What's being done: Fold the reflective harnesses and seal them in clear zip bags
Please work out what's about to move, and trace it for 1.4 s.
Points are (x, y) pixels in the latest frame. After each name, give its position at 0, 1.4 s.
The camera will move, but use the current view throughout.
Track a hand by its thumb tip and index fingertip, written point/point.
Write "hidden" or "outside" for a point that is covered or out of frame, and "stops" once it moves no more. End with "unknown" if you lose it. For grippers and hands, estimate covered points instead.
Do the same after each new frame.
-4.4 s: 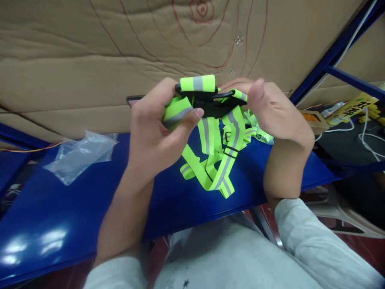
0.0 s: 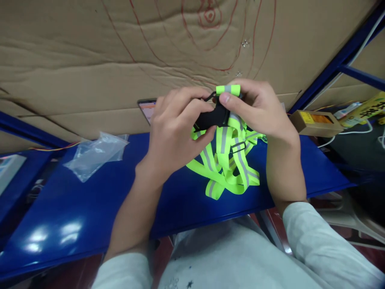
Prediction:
left hand: (213, 127)/(219, 111) (204, 126)/(203, 111)
right hand: (219, 97)/(226, 111) (219, 129)/(200, 88)

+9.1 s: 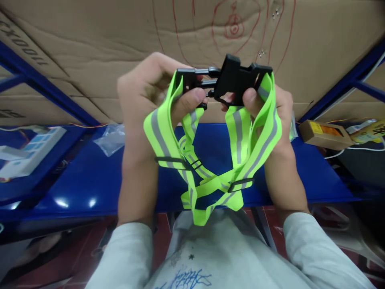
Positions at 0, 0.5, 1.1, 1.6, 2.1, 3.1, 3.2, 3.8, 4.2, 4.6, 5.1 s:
neon green reflective harness with black buckle: (211, 136) (210, 139) (212, 136) (217, 136) (227, 130) (219, 137) (219, 137) (228, 136) (225, 139) (233, 139) (222, 139)
left hand: (211, 88)/(200, 79) (208, 96)/(204, 86) (216, 87)/(211, 90) (222, 101)/(222, 83) (220, 94)/(229, 80) (234, 123)/(233, 113) (233, 123)/(232, 112) (240, 142)/(240, 127) (214, 124)/(227, 104) (253, 138)/(251, 129) (239, 137)/(238, 125)
right hand: (243, 92)/(237, 99) (239, 104)/(236, 102) (225, 101)/(223, 109) (232, 115)/(229, 115) (240, 97)/(239, 94) (228, 110)/(227, 94) (227, 111)/(226, 95) (243, 77)/(237, 92) (232, 94)/(232, 105) (238, 86)/(237, 97) (234, 101)/(225, 109)

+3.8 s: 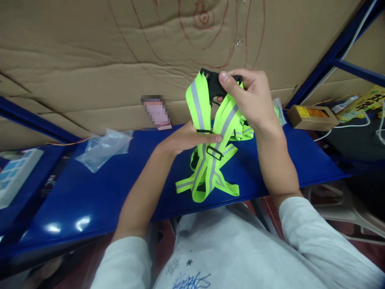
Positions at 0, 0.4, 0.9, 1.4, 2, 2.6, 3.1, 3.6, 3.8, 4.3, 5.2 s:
neon green reflective harness with black buckle: (212, 135) (207, 139) (217, 137) (206, 139) (198, 154) (203, 141) (202, 135) (192, 142) (195, 138) (203, 137) (196, 142)
left hand: (225, 139)/(225, 123) (191, 125)/(205, 101) (236, 134)/(235, 124) (223, 134)/(221, 121) (217, 149)/(219, 142) (218, 147)/(219, 139) (213, 147)/(213, 142) (210, 138)/(209, 132) (214, 142)/(213, 130) (217, 143)/(217, 137) (210, 141)/(212, 131)
right hand: (214, 70)/(214, 87) (204, 91)/(210, 102) (211, 81)/(215, 93) (210, 97)/(206, 106) (207, 152)/(218, 145) (204, 119)/(234, 120) (206, 110)/(218, 124) (193, 124)/(195, 114) (195, 114)/(205, 122) (207, 90)/(212, 111) (190, 118)/(193, 112)

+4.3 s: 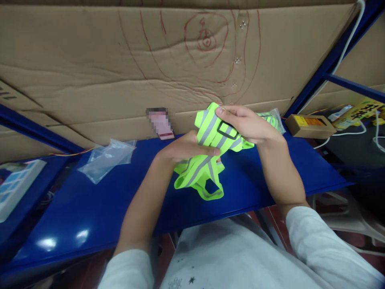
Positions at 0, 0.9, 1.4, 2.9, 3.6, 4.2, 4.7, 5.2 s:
neon green reflective harness with black buckle: (208, 149) (200, 153) (211, 146) (212, 134) (212, 148) (220, 150) (222, 138) (228, 128)
left hand: (221, 154)/(221, 148) (214, 152)/(215, 142) (226, 146)/(222, 133) (221, 136)/(215, 131) (222, 151)/(217, 144) (226, 148)/(224, 145) (220, 144)/(218, 130) (218, 130)/(218, 125)
right hand: (212, 107)/(216, 124) (195, 130)/(197, 124) (202, 120)/(206, 123) (214, 107)/(205, 102) (201, 142)/(209, 131) (209, 136)/(220, 139) (222, 117)/(220, 122) (226, 107)/(221, 111)

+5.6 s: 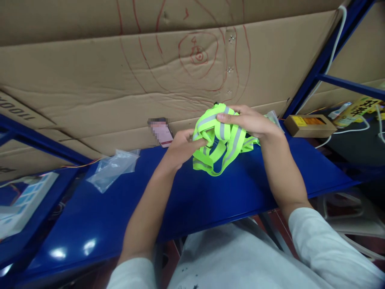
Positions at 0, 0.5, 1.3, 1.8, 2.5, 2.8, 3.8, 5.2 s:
neon green reflective harness with black buckle: (219, 138) (214, 128) (218, 131) (216, 133) (219, 144) (220, 147) (211, 134) (203, 139)
left hand: (210, 142)/(210, 139) (203, 129)/(196, 124) (208, 140)/(204, 128) (192, 129)/(182, 99) (222, 144)/(221, 133) (230, 148)/(230, 141) (233, 146)/(194, 101) (220, 149)/(213, 134)
right hand: (215, 120)/(212, 119) (215, 110)/(208, 115) (216, 105)/(211, 114) (210, 119)/(211, 119) (203, 127)/(208, 131) (201, 127)/(214, 132) (202, 120)/(207, 120) (212, 116)/(198, 117)

